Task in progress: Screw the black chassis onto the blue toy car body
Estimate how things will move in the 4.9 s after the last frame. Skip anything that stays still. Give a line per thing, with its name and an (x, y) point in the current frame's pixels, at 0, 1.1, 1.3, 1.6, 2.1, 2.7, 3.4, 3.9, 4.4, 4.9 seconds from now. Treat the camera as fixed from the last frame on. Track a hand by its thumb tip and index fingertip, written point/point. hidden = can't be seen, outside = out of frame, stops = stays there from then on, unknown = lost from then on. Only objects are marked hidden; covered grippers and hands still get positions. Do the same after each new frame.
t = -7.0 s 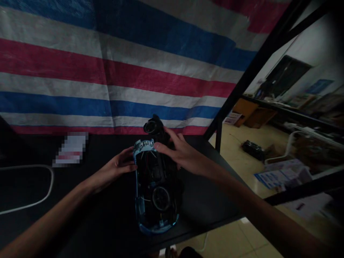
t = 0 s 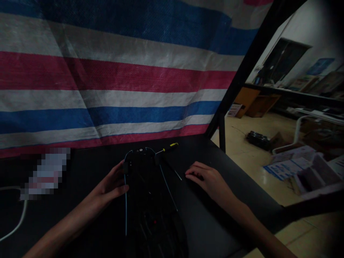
black-handled screwdriver: (172, 168) hidden hidden hidden hidden (174, 160) (171, 169) (171, 169) (171, 170) (175, 172)
small silver screw: (186, 176) (162, 185) (162, 185) (162, 184) hidden hidden hidden hidden hidden hidden
right hand: (188, 177)/(186, 177) (163, 186)/(164, 187) (162, 185)/(165, 187) (164, 184)/(166, 186) (162, 181)/(166, 184) (169, 152)/(167, 148) (174, 163)/(173, 152) (171, 166)/(169, 156) (172, 166)/(172, 156) (173, 158)/(173, 164)

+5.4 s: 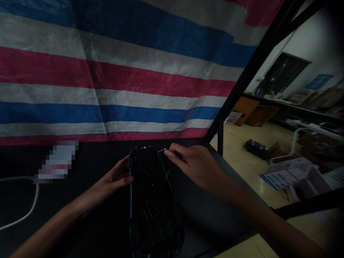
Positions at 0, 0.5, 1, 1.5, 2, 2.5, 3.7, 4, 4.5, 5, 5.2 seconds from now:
black toy car chassis: (153, 199) (153, 199) (153, 197) (154, 203) (152, 200) (153, 200) (153, 209) (153, 204) (154, 205) (154, 207) (156, 208)
blue toy car body: (132, 199) (132, 198) (132, 197) (133, 200) (131, 196) (131, 197) (133, 206) stops
black-handled screwdriver: (172, 165) (170, 165) (167, 161) (197, 144) (216, 160) (214, 161) (140, 177) (144, 154) (135, 167) (138, 173) (134, 176)
right hand: (168, 154)/(172, 159) (165, 160)/(164, 160) (165, 164)/(162, 160) (188, 137)/(186, 147) (210, 163)/(211, 163) (207, 163)/(210, 166) (132, 189)/(133, 186) (136, 161)/(137, 164) (131, 172)/(129, 172) (130, 174)/(128, 170) (129, 174)/(126, 173)

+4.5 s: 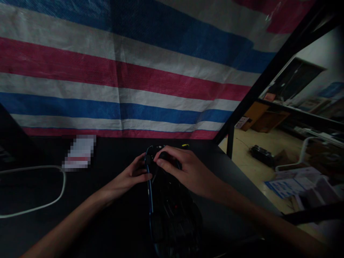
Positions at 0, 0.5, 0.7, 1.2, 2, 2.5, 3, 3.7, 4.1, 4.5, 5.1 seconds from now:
black-handled screwdriver: (161, 161) (162, 166) (159, 169) stops
right hand: (157, 165)/(155, 165) (156, 167)/(152, 164) (156, 167)/(151, 166) (151, 166)/(149, 165) (153, 169)/(148, 171) (152, 172)/(150, 172) (149, 170)/(146, 167) (152, 171)/(149, 168) (153, 169)/(147, 166) (157, 171)/(149, 170) (151, 169)/(150, 169)

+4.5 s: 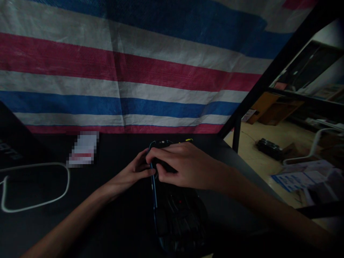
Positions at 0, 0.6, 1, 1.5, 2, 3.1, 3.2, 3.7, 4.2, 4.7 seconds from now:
black toy car chassis: (176, 199) (176, 199) (173, 196) (173, 195) (173, 181) stops
blue toy car body: (155, 197) (156, 197) (153, 194) (152, 191) (152, 181) stops
black-handled screwdriver: (161, 165) (161, 164) (156, 164) (162, 146) hidden (192, 173) stops
left hand: (155, 171)/(152, 149) (156, 171)/(153, 149) (153, 168)/(151, 148) (155, 166)/(151, 146) (149, 153)/(145, 141) (146, 155)/(149, 147) stops
right hand: (160, 167)/(152, 166) (153, 165)/(153, 164) (147, 168)/(147, 163) (147, 139)/(149, 142) (177, 152)/(177, 152) (185, 151)/(182, 152) (185, 152)/(182, 152) stops

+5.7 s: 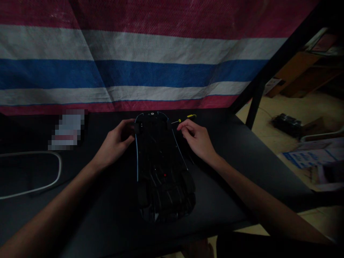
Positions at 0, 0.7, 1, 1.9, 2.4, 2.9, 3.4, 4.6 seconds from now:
black-handled screwdriver: (188, 154) (188, 154) (188, 154) (187, 145) (183, 119) (188, 124) (178, 124) (184, 123)
left hand: (137, 137)/(138, 123) (136, 136)/(138, 123) (137, 136)/(138, 123) (134, 127)/(133, 119) (141, 136)/(136, 118) stops
right hand: (182, 129)/(179, 132) (182, 129)/(179, 132) (183, 129)/(179, 132) (182, 133)/(183, 131) (175, 117)/(179, 119) (182, 125)/(182, 123) (173, 125)/(172, 120) (174, 126)/(174, 124)

